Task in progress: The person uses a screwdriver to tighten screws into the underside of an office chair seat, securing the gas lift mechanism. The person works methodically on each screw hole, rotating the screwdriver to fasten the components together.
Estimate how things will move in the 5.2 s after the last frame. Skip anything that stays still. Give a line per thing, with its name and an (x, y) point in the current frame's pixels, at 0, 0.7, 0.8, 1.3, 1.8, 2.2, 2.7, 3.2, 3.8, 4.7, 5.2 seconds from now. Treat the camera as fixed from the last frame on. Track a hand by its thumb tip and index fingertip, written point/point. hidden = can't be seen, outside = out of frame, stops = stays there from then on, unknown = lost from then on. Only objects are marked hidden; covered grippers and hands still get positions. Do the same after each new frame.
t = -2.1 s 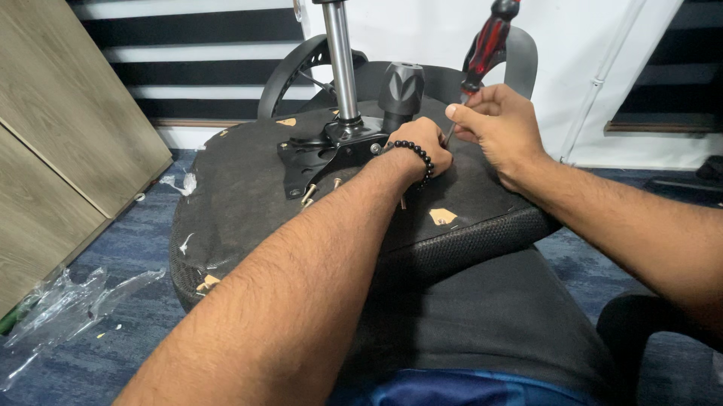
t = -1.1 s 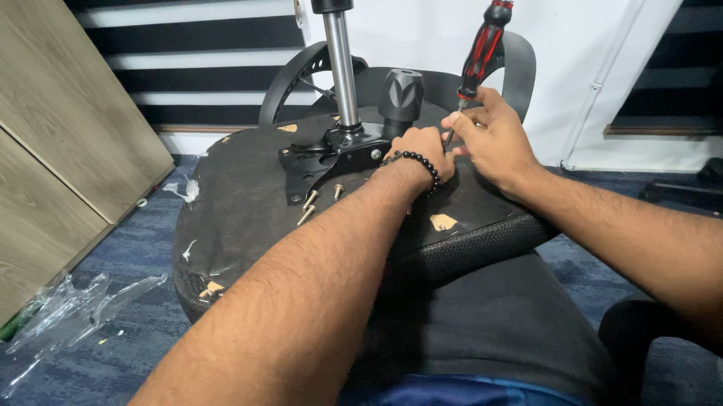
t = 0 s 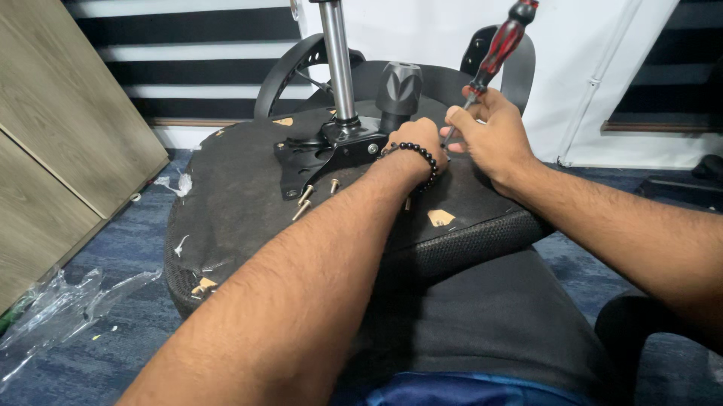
red and black screwdriver: (485, 74) (496, 82) (495, 81) (478, 81) (463, 80) (467, 77) (465, 82) (460, 82) (470, 78) (466, 79) (472, 84)
left hand: (441, 159)/(429, 145) (444, 156)/(433, 141) (442, 153)/(433, 139) (446, 148)/(434, 135) (441, 151)/(436, 138) (444, 151)/(434, 137) (450, 158)/(434, 152) (450, 163)/(434, 152) stops
right hand: (453, 112)/(465, 95) (453, 116)/(464, 98) (452, 116)/(464, 95) (446, 114)/(461, 110) (445, 111)/(442, 115) (446, 108)/(442, 111) (447, 107)/(444, 106) (443, 109)/(441, 107) (449, 107)/(446, 105) (449, 109)/(446, 109) (451, 109)/(448, 112)

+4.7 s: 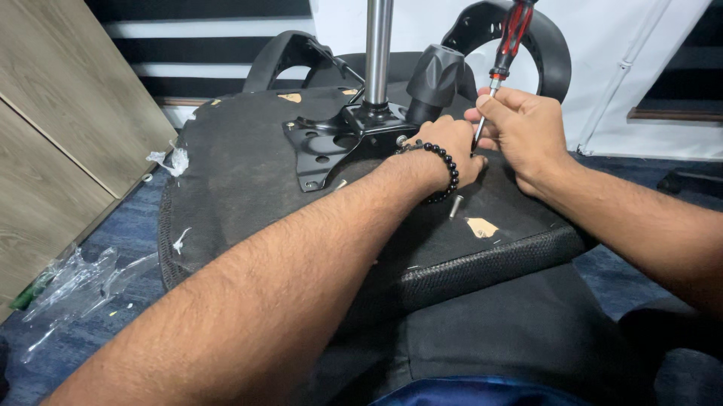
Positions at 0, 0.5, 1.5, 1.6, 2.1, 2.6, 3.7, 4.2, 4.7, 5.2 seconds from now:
red and black screwdriver: (503, 63) (509, 70) (502, 65) (505, 64) (511, 66) (503, 58) (497, 61) (483, 55) (461, 54) (492, 52)
left hand: (483, 165)/(466, 140) (480, 165)/(460, 139) (473, 155)/(469, 132) (473, 154)/(464, 138) (476, 157)/(464, 143) (488, 148)/(467, 138) (471, 153)/(457, 135) (477, 155)/(462, 133) (486, 156)/(461, 140) (479, 154)/(452, 132)
right hand: (481, 99)/(475, 98) (484, 99)/(477, 101) (481, 101)/(470, 105) (483, 99)/(471, 103) (490, 100)/(481, 100) (492, 101)/(479, 99) (489, 105)/(470, 104) (483, 96)/(462, 95) (468, 101)/(455, 95) (467, 92)/(460, 99)

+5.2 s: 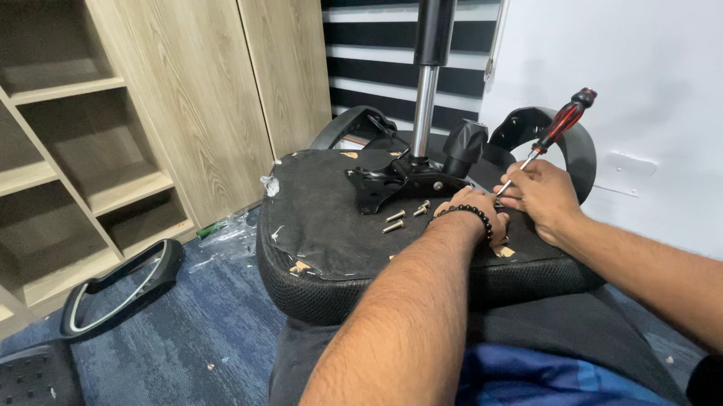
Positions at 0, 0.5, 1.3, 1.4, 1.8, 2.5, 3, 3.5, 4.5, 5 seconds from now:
red and black screwdriver: (542, 144) (529, 138) (528, 141) (526, 139) (528, 137) (540, 143) (526, 141) (521, 139) (526, 140) (519, 141)

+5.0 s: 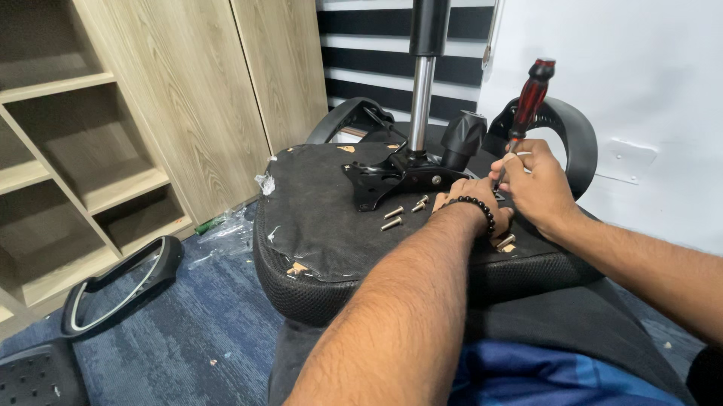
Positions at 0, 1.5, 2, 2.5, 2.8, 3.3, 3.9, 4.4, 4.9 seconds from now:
red and black screwdriver: (517, 131) (539, 135) (517, 140) (519, 135) (521, 133) (499, 130) (494, 138) (494, 132) (486, 132)
left hand: (513, 215)/(487, 189) (515, 219)/(494, 195) (518, 220)/(494, 191) (517, 219)/(491, 189) (515, 215)/(497, 187) (500, 187)/(491, 179) (492, 182)/(490, 179) stops
right hand: (509, 157)/(509, 153) (510, 149)/(522, 151) (500, 158)/(506, 163) (501, 158)/(504, 168) (507, 155)/(498, 160) (495, 161)/(481, 165) (493, 163)/(480, 164) (631, 14)/(598, 37) (570, 45)/(563, 66)

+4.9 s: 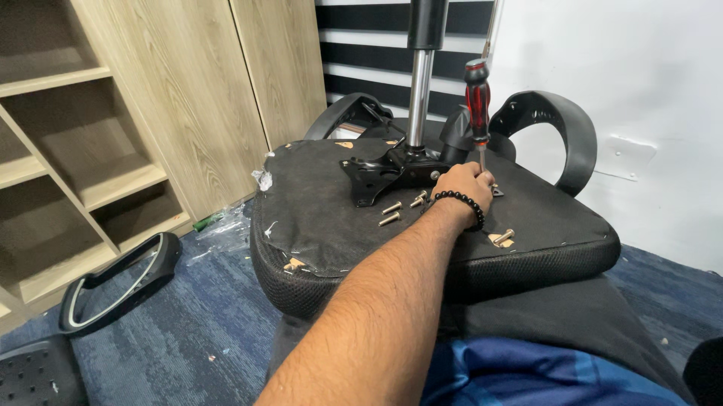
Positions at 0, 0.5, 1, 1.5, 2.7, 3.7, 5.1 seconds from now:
red and black screwdriver: (480, 129) (480, 130) (478, 131) (476, 129) (497, 132) (543, 114) (538, 137)
left hand: (488, 176)/(487, 182) (488, 178)/(486, 184) (486, 178)/(483, 184) (485, 177)/(483, 184) (487, 186)/(484, 183) (495, 201)/(481, 181) (495, 191)/(473, 180)
right hand: (561, 44)/(555, 64) (540, 52)/(542, 67) (545, 42)/(551, 56) (574, 20)/(582, 34) (490, 141)/(489, 132) (532, 120)/(544, 118) (533, 138)/(539, 137)

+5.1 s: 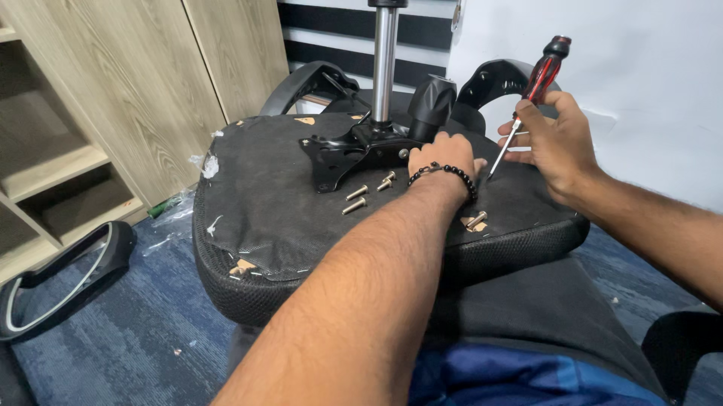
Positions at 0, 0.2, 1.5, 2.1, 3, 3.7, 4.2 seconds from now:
left hand: (481, 164)/(459, 152) (476, 170)/(472, 160) (486, 165)/(472, 153) (483, 166)/(468, 160) (479, 171)/(489, 152) (475, 168)/(471, 159) (480, 164)/(462, 160)
right hand: (523, 105)/(527, 104) (523, 106)/(528, 103) (523, 107)/(529, 102) (525, 107)/(537, 97) (523, 108)/(537, 90) (515, 109)/(528, 93) (514, 109)/(527, 94)

